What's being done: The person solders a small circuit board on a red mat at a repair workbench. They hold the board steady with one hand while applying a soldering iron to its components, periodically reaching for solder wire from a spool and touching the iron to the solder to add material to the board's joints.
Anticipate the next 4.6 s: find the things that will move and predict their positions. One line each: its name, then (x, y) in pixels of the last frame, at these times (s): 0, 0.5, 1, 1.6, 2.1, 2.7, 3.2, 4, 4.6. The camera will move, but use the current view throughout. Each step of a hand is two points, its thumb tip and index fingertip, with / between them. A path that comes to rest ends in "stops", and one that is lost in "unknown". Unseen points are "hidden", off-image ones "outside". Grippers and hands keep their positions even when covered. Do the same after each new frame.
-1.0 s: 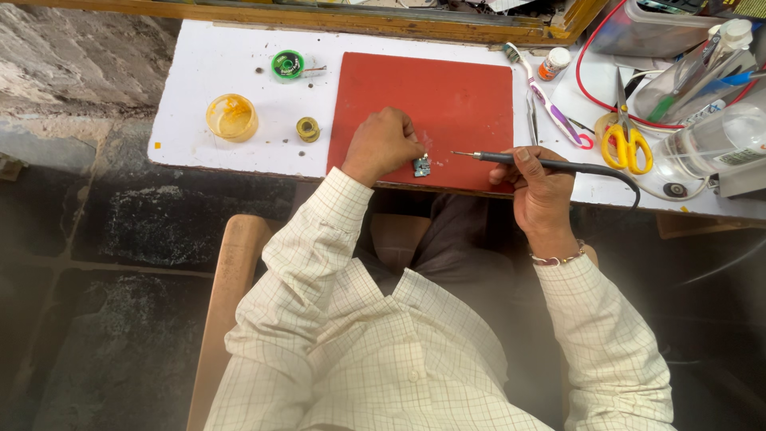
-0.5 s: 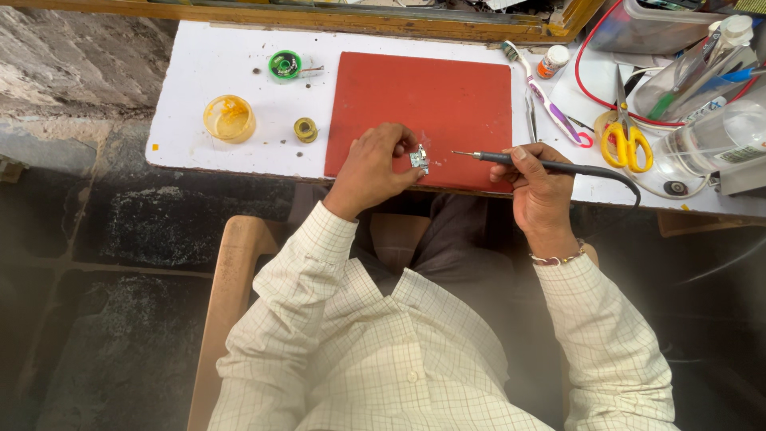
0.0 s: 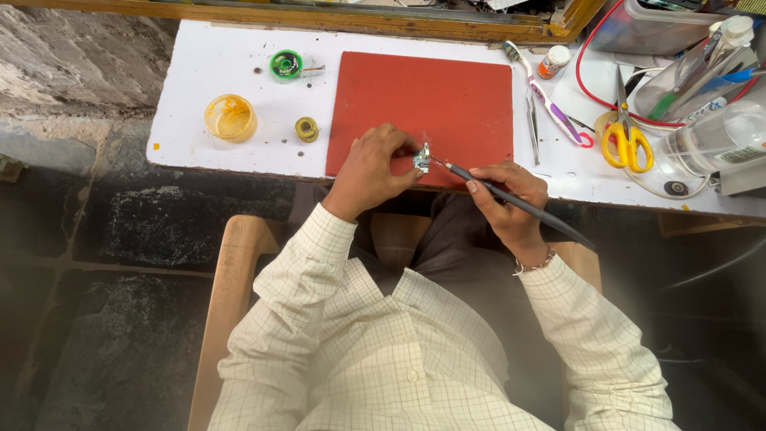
small circuit board: (423, 159) (421, 160) (422, 160) (413, 138) (420, 156) stops
black soldering iron: (505, 196) (496, 205) (505, 199) (515, 183) (513, 188) (507, 197) (505, 207) stops
left hand: (419, 172)/(413, 153) (417, 171)/(414, 153) (418, 172)/(414, 153) (403, 131)/(397, 135) (416, 148)/(413, 135) (419, 168)/(415, 146) stops
right hand: (472, 180)/(476, 172) (460, 188)/(468, 178) (471, 180)/(476, 171) (490, 169)/(492, 161) (484, 173)/(486, 166) (472, 184)/(477, 173) (467, 191)/(473, 181) stops

